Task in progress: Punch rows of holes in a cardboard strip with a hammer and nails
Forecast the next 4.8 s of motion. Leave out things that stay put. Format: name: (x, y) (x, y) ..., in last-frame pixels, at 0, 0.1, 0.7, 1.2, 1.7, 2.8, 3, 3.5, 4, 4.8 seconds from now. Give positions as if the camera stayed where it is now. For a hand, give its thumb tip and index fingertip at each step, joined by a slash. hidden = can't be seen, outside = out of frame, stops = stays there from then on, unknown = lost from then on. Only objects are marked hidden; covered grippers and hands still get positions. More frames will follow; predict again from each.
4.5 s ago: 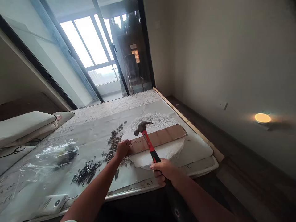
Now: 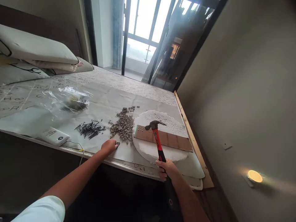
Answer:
red and black claw hammer: (161, 153) (162, 154) (170, 152) (171, 151) (169, 149) (163, 151) (168, 145) (163, 144) (161, 148) (159, 148)
small metal nail: hidden hidden (126, 130) (146, 126) (145, 127) (145, 128) (145, 129) (144, 130) hidden hidden
left hand: (117, 145)/(115, 146) (117, 145)/(115, 146) (128, 132)/(126, 131) (147, 125)/(143, 129) (146, 126)/(143, 130) (145, 128)/(142, 131) (145, 129)/(142, 131) (145, 129)/(142, 132) (144, 130)/(142, 132) (140, 128)/(138, 130)
right hand: (154, 161)/(159, 163) (156, 161)/(160, 163) (163, 158)/(166, 161) (165, 156)/(167, 159) (162, 154)/(165, 158) (156, 157)/(161, 160) (158, 151)/(165, 153) (157, 152)/(163, 152) (157, 156)/(162, 155) (155, 157)/(159, 155)

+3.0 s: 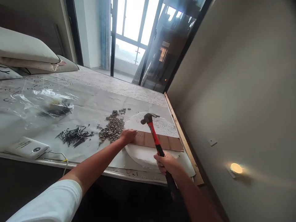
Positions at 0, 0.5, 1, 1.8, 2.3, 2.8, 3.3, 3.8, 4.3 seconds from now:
red and black claw hammer: (160, 149) (155, 147) (154, 152) (151, 152) (153, 151) (159, 154) (163, 157) (168, 160) (167, 159)
small metal nail: hidden hidden hidden hidden hidden hidden hidden (111, 143) (132, 130)
left hand: (137, 132)/(134, 135) (136, 133)/(134, 136) (136, 133)/(134, 136) (131, 132)/(129, 135) (129, 129)/(128, 131) (128, 133)/(127, 135) (106, 151)/(104, 152) (114, 142)/(111, 144) (134, 129)/(131, 133)
right hand: (150, 156)/(157, 157) (149, 157)/(155, 156) (150, 161)/(155, 159) (148, 161)/(152, 160) (147, 161)/(152, 159) (152, 159)/(156, 164) (155, 164)/(159, 167) (160, 166)/(164, 169) (160, 165)/(164, 169)

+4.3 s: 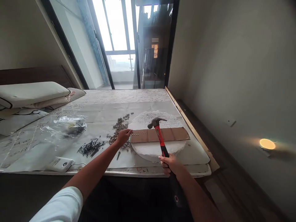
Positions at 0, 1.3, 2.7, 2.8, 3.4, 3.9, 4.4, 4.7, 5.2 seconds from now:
red and black claw hammer: (164, 150) (161, 151) (154, 149) (158, 147) (156, 149) (156, 149) (159, 150) (159, 149) (164, 148)
small metal nail: (132, 131) (141, 134) (141, 135) (141, 135) (141, 136) hidden hidden hidden hidden
left hand: (133, 130)/(132, 134) (141, 134)/(139, 137) (140, 136)/(140, 138) (141, 136)/(141, 139) (141, 138)/(141, 140) (136, 134)/(136, 138) (131, 138)/(132, 140) (132, 136)/(133, 138) (122, 144)/(122, 145)
right hand: (157, 157)/(163, 160) (154, 159)/(162, 163) (152, 159)/(158, 156) (153, 157)/(159, 155) (153, 159)/(158, 157) (153, 159)/(157, 156) (153, 158)/(159, 159) (153, 158)/(158, 157) (157, 157)/(163, 158)

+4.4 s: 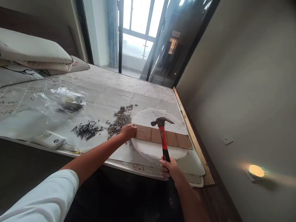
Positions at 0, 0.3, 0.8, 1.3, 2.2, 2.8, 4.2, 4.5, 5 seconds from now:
red and black claw hammer: (166, 153) (166, 152) (172, 153) (172, 157) (169, 153) (170, 152) (166, 144) (166, 141) (160, 149)
left hand: (133, 131)/(134, 133) (135, 129)/(136, 131) (122, 135)/(121, 136) (116, 147)/(116, 147) (148, 126)/(144, 131) (148, 126)/(145, 130) (146, 128)/(143, 131) (146, 129)/(143, 132) (144, 130)/(142, 134)
right hand: (159, 161)/(163, 162) (159, 160)/(163, 160) (165, 161)/(169, 163) (164, 164)/(168, 167) (162, 161)/(166, 162) (163, 160)/(167, 159) (158, 153)/(165, 154) (158, 151)/(163, 150) (157, 158)/(161, 156)

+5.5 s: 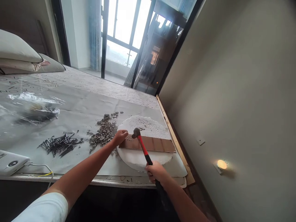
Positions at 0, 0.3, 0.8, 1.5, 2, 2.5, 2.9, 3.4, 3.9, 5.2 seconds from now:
red and black claw hammer: (148, 158) (153, 164) (157, 164) (159, 164) (161, 163) (163, 161) (161, 161) (157, 160) (156, 153) (149, 161)
small metal nail: hidden (102, 158) (104, 155) (103, 152) (129, 137) (139, 137) (138, 137) (136, 139) (136, 138) hidden
left hand: (126, 132)/(123, 135) (102, 141)/(101, 144) (102, 157)/(99, 159) (100, 155)/(101, 152) (126, 135)/(124, 137) (138, 136)/(135, 139) (137, 136)/(134, 139) (136, 138)/(133, 141) (136, 139)/(134, 142) (130, 135)/(130, 135)
right hand: (143, 169)/(146, 167) (146, 171)/(150, 172) (152, 172)/(155, 174) (153, 172)/(156, 173) (156, 171)/(158, 172) (158, 170)/(160, 171) (156, 170)/(158, 171) (150, 168)/(155, 169) (150, 165)/(153, 163) (144, 172)/(147, 169)

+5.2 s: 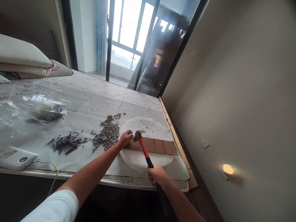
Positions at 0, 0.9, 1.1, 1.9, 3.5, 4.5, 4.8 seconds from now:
red and black claw hammer: (149, 162) (158, 165) (162, 164) (165, 162) (158, 152) (152, 160) (151, 162)
small metal nail: hidden hidden (112, 141) (140, 137) (139, 141) hidden hidden
left hand: (131, 135)/(132, 136) (104, 158)/(103, 159) (114, 142)/(112, 142) (140, 136)/(138, 140) (139, 140)/(137, 144) (131, 136)/(132, 136) (132, 136)/(133, 137)
right hand: (144, 172)/(148, 170) (151, 172)/(156, 177) (155, 170)/(160, 176) (160, 169)/(162, 172) (150, 162)/(156, 162) (146, 169)/(152, 168) (144, 171)/(150, 171)

